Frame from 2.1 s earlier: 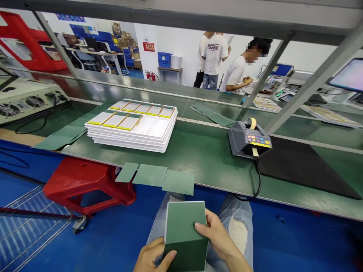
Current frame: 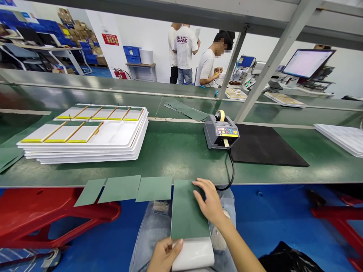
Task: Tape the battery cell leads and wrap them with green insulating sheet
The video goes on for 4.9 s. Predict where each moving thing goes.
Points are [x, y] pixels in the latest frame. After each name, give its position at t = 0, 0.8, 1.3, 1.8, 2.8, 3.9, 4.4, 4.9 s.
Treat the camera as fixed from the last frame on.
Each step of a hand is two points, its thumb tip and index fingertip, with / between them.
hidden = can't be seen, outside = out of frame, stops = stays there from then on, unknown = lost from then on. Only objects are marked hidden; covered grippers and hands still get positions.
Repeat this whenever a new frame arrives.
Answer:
white backing paper: [192, 252] [190, 261] [197, 263] [218, 247] [227, 221] [236, 204] [297, 203] [312, 197]
green insulating sheet: [190, 222] [191, 223] [191, 220] [216, 210] [221, 188] [239, 189] stops
green insulating sheet: hidden hidden hidden hidden hidden [293, 263] outside outside
right hand: [198, 192]/[196, 185] [199, 227]/[193, 222] [198, 228]/[194, 233] [224, 218]/[223, 231] [227, 195]/[222, 184] [271, 238]/[237, 209] [311, 237]/[297, 225] [343, 257]/[322, 241]

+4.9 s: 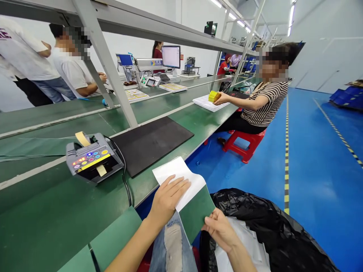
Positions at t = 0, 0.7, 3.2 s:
white backing paper: [180, 181] [167, 199] hidden
green insulating sheet: [196, 213] [189, 209] [161, 194]
left hand: [182, 193]/[193, 184] [181, 213]/[186, 218] [178, 128]/[178, 126]
right hand: [204, 218]/[200, 208] [187, 206]/[184, 198] [198, 135]/[199, 136]

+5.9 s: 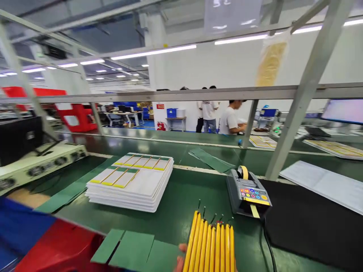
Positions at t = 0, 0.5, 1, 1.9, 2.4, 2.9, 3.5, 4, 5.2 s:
silver battery pack with leads: hidden hidden hidden [182, 197] [192, 240] outside outside outside [209, 271]
beige tape strip: hidden hidden [256, 208] [278, 209] [246, 202] [215, 213] [217, 202] outside hidden
beige tape strip: hidden hidden hidden [258, 207] [229, 220] [230, 257] [223, 252] [218, 252] [218, 256]

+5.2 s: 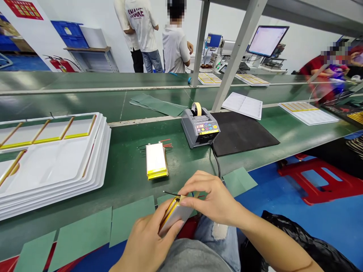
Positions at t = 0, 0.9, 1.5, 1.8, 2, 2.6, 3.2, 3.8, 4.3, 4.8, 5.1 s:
silver battery pack with leads: [175, 218] [171, 216] [171, 219] [170, 218] [170, 220] [169, 221] [171, 223] [216, 217] [269, 211] [261, 194] [261, 193]
beige tape strip: hidden hidden [192, 203] [187, 192] [187, 200] [187, 201] [189, 207] [227, 195] hidden hidden hidden
beige tape strip: [181, 199] [180, 205] [175, 203] [170, 199] [171, 202] [169, 203] [172, 212] [208, 192] hidden hidden hidden
left hand: [178, 219]/[177, 203] [175, 219]/[171, 186] [172, 219]/[167, 186] [171, 214]/[162, 184] [173, 217]/[167, 188] [170, 218]/[169, 201] [172, 224]/[171, 206] [218, 207]/[205, 191] [268, 206]/[261, 200] [260, 188]/[254, 184] [257, 187]/[253, 184]
right hand: [180, 202]/[178, 198] [184, 202]/[186, 207] [185, 192]/[186, 183] [191, 197]/[188, 196] [187, 201]/[185, 198] [188, 201]/[190, 200] [186, 211]/[189, 199] [233, 213]/[226, 195] [272, 192]/[261, 195] [265, 172]/[253, 178] [262, 172]/[255, 180]

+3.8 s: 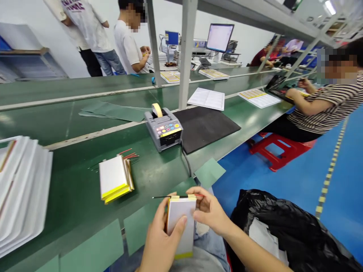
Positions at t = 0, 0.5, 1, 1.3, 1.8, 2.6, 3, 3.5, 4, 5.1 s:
green insulating sheet: [210, 173] [210, 173] [210, 173] [210, 173] [212, 170] [237, 166] [220, 185] [180, 217] [110, 235] outside
silver battery pack with leads: [181, 225] [239, 194] [233, 178] [233, 178] [232, 178] [250, 184] [219, 198] [167, 234] outside outside
left hand: [183, 213]/[173, 198] [236, 191]/[231, 186] [228, 176]/[224, 173] [226, 176]/[223, 173] [226, 176]/[223, 173] [240, 174]/[242, 173] [215, 194]/[210, 185] [174, 224]/[162, 189] [111, 235]/[133, 215] outside
right hand: [194, 216]/[190, 197] [237, 178]/[230, 182] [230, 160]/[222, 168] [227, 161]/[224, 170] [225, 164]/[223, 169] [252, 171]/[247, 169] [229, 172]/[230, 170] [169, 206]/[178, 209] [136, 237]/[93, 218] unknown

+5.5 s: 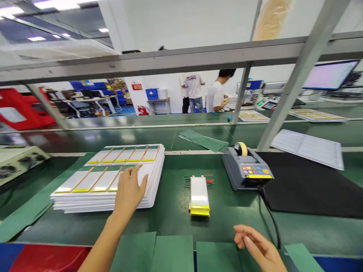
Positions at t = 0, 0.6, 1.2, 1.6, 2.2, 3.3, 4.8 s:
silver battery pack with leads: [122, 180] [135, 174] stops
silver battery pack with leads: hidden [199, 187] [183, 204] [193, 216] [215, 242] outside outside
beige tape strip: hidden hidden [259, 182] [271, 183] [276, 172] [227, 205] [267, 271]
beige tape strip: hidden hidden hidden hidden [263, 183] [251, 251] [238, 241]
left hand: [147, 176]/[142, 166] [205, 191]/[196, 172] [183, 198]/[185, 189] unknown
right hand: [243, 236]/[234, 231] [266, 168]/[270, 166] [268, 180]/[261, 185] [273, 189]/[270, 191] [270, 190]/[277, 176] [250, 257]/[232, 213] outside/[278, 271]

